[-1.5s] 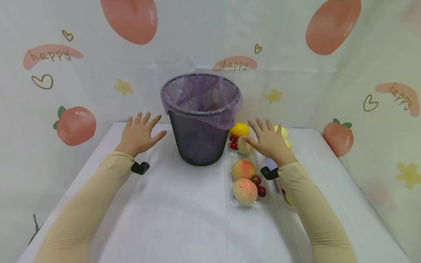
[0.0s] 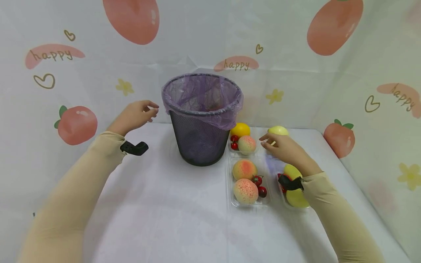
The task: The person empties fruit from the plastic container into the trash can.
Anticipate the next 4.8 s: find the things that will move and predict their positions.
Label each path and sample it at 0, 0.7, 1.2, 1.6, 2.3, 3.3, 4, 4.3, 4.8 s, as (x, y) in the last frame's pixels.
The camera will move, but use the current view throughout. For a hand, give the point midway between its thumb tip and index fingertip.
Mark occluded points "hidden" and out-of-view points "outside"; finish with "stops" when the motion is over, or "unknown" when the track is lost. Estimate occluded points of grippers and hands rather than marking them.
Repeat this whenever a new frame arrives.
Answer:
left hand: (155, 108) (160, 78) (169, 81) (169, 84) stops
right hand: (260, 144) (312, 154) (320, 172) (315, 179) (310, 182) stops

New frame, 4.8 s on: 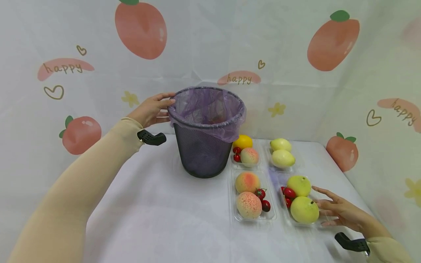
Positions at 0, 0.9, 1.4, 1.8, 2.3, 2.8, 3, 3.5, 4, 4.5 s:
clear plastic container: (302, 202) (301, 200) (301, 201) (314, 192) (311, 160) (285, 116) (276, 105) (257, 85) (245, 83) (240, 80)
yellow-green pear: (305, 210) (303, 209) (301, 210) (311, 197) (308, 165) (284, 122) (274, 107) (254, 88) (236, 93) (229, 95)
yellow-green pear: (299, 186) (298, 185) (297, 185) (311, 175) (311, 142) (291, 101) (283, 87) (267, 67) (252, 69) (240, 68)
bunch of small red fruits: (288, 195) (285, 195) (285, 195) (296, 181) (294, 150) (270, 109) (262, 96) (245, 74) (234, 77) (225, 79)
right hand: (313, 195) (314, 192) (316, 191) (328, 186) (329, 152) (307, 108) (297, 94) (279, 68) (261, 66) (246, 64)

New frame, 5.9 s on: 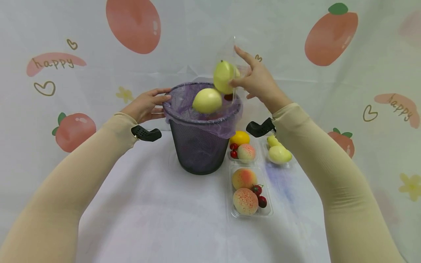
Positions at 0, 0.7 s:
yellow-green pear: (207, 102) (199, 153)
yellow-green pear: (226, 77) (190, 141)
right hand: (228, 63) (232, 55)

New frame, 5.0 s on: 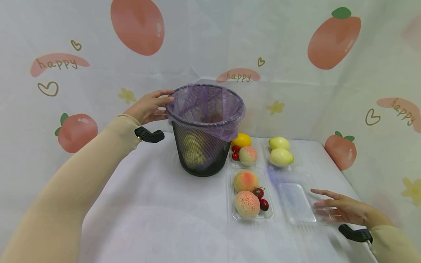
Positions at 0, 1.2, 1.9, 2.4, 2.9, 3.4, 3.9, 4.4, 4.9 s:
clear plastic container: (252, 197) (252, 197) (252, 197) (252, 197) (252, 197) (250, 195) (244, 194) (244, 194) (250, 184)
speckled pink peach: (247, 205) (247, 205) (247, 205) (247, 205) (247, 205) (244, 203) (240, 202) (239, 203) (244, 192)
yellow-orange peach: (246, 182) (246, 182) (246, 182) (246, 182) (246, 182) (243, 181) (240, 180) (240, 180) (246, 169)
small red tomato with green stem: (259, 193) (259, 193) (259, 193) (259, 193) (259, 193) (255, 191) (249, 189) (249, 190) (256, 180)
dark red cherry: (264, 205) (264, 205) (264, 205) (264, 205) (264, 205) (261, 202) (257, 200) (257, 201) (263, 192)
right hand: (318, 199) (291, 167) (270, 175) (264, 182) (262, 187) (260, 181) (257, 179) (259, 181) (266, 172)

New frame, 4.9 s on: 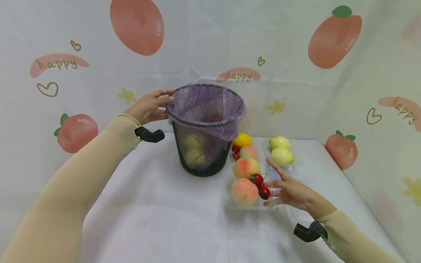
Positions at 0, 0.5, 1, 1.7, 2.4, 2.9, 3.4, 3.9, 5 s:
clear plastic container: (251, 184) (270, 168) (276, 134) (263, 88) (249, 78) (245, 76) (244, 75) (242, 75) (238, 77)
speckled pink peach: (244, 192) (261, 175) (266, 143) (251, 96) (238, 86) (234, 86) (233, 88) (232, 89) (229, 93)
yellow-orange peach: (247, 169) (264, 149) (272, 116) (263, 71) (252, 61) (247, 60) (245, 59) (242, 60) (236, 64)
small red tomato with green stem: (257, 180) (278, 162) (287, 129) (271, 82) (252, 71) (244, 72) (241, 73) (238, 76) (207, 160)
dark red cherry: (264, 192) (285, 177) (293, 147) (275, 98) (257, 86) (249, 85) (247, 86) (244, 87) (237, 91)
right hand: (267, 172) (288, 153) (299, 120) (285, 72) (269, 58) (260, 58) (256, 57) (252, 57) (242, 61)

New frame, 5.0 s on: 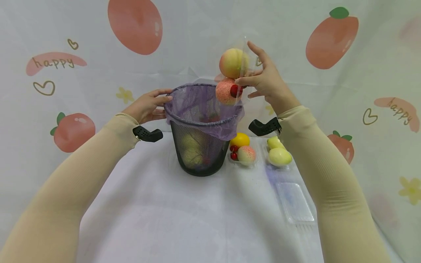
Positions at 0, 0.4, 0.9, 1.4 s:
dark red cherry: (236, 91) (234, 91) (223, 105) hidden

